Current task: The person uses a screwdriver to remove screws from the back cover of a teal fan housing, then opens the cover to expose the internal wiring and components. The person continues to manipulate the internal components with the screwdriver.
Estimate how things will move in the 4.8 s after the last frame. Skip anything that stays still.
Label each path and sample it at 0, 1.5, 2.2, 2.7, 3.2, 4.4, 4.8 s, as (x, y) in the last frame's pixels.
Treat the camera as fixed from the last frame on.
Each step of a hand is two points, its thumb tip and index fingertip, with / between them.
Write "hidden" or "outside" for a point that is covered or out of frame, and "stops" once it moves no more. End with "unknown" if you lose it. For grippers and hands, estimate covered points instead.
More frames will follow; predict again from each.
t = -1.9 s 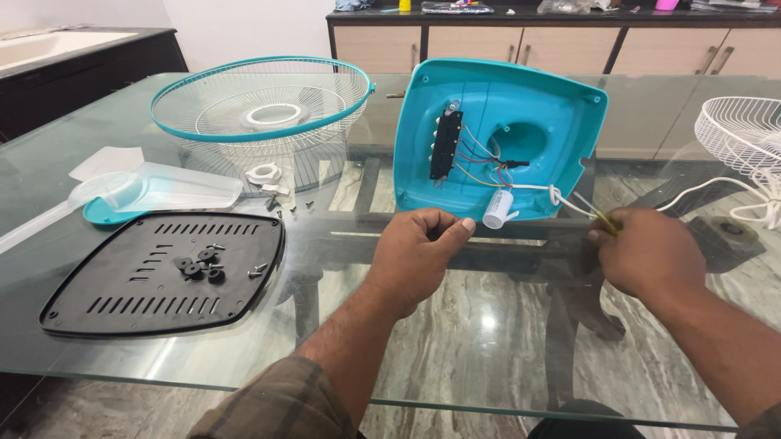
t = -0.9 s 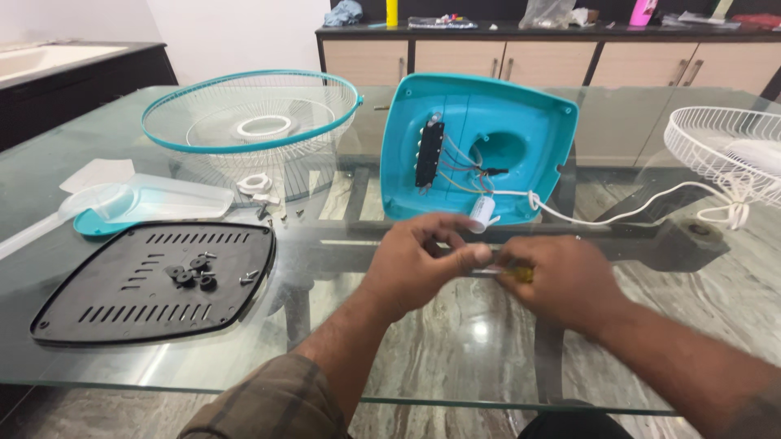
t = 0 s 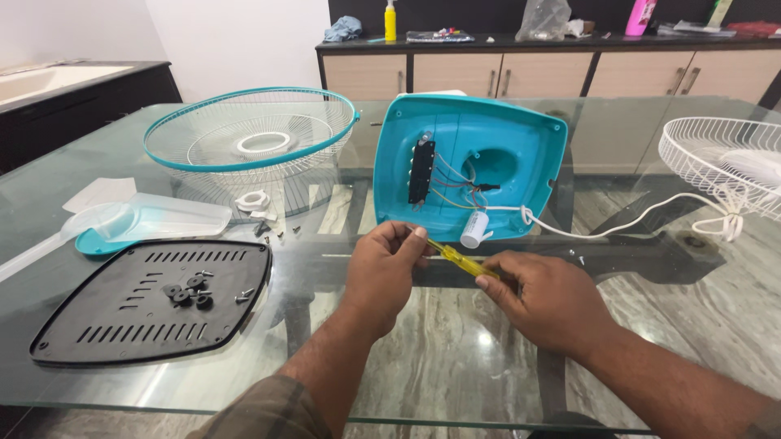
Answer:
yellow-handled screwdriver: (464, 262) (481, 237) (454, 211) (441, 181) (443, 190) (436, 182) (425, 176)
left hand: (424, 232)/(429, 239) (395, 216)/(403, 214) (450, 204)/(455, 208) (443, 184)/(445, 186) (438, 171)/(441, 178) (431, 167)/(430, 181) (419, 151)/(423, 173)
right hand: (476, 283)/(485, 269) (493, 262)/(501, 251) (450, 233)/(457, 243) (446, 198)/(430, 225) (460, 186)/(425, 205) (448, 182)/(423, 194) (436, 166)/(420, 180)

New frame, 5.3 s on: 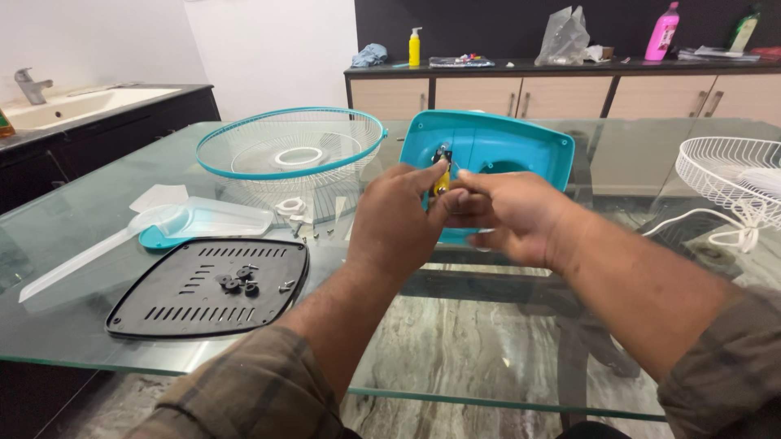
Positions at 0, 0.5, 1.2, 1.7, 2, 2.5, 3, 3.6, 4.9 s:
yellow-handled screwdriver: (441, 180) (438, 175) (431, 163) (434, 158) (437, 159) (440, 168) (449, 179) (455, 181) (452, 191)
teal fan base housing: (486, 165) (486, 182) (485, 177) stops
left hand: (456, 194)/(444, 166) (448, 190)/(427, 175) (419, 163)/(432, 187) (440, 169)/(442, 188) (439, 166)/(447, 194) (434, 172)/(459, 182) (442, 170)/(456, 190) (449, 167)/(454, 179) (459, 161)/(456, 179)
right hand: (472, 176)/(457, 191) (549, 214)/(546, 162) (536, 224)/(549, 172) (530, 219)/(551, 189) (483, 217)/(484, 214) (470, 190)/(457, 211) (461, 189)/(452, 197) (471, 178)/(456, 194) (464, 177)/(457, 188)

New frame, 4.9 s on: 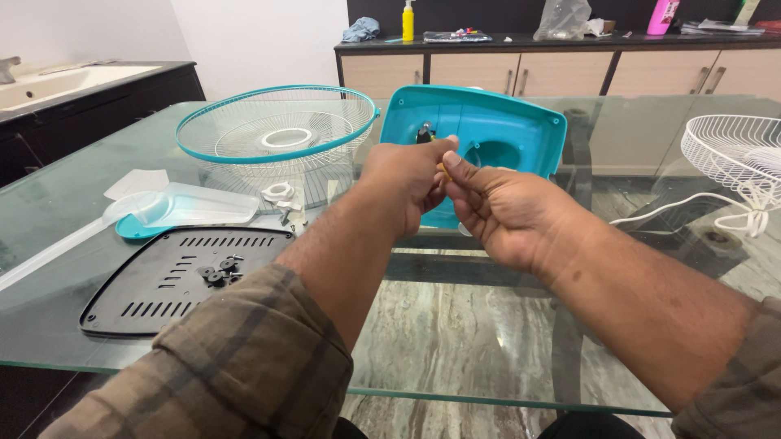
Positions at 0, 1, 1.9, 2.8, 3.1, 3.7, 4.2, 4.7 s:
yellow-handled screwdriver: (442, 169) (433, 168) (432, 162) (440, 160) (439, 159) (449, 170) (480, 200) (508, 199)
left hand: (449, 137)/(446, 156) (434, 140)/(446, 156) (423, 140)/(439, 147) (426, 142)/(441, 151) (417, 131)/(427, 146) (423, 123)/(433, 133) (421, 127)/(434, 132) (410, 138)/(428, 152)
right hand: (454, 154)/(447, 166) (452, 168)/(439, 174) (453, 169)/(434, 175) (449, 165)/(436, 170) (449, 170)/(438, 174) (444, 191)/(485, 189) (488, 226)/(516, 216) (512, 226)/(530, 217)

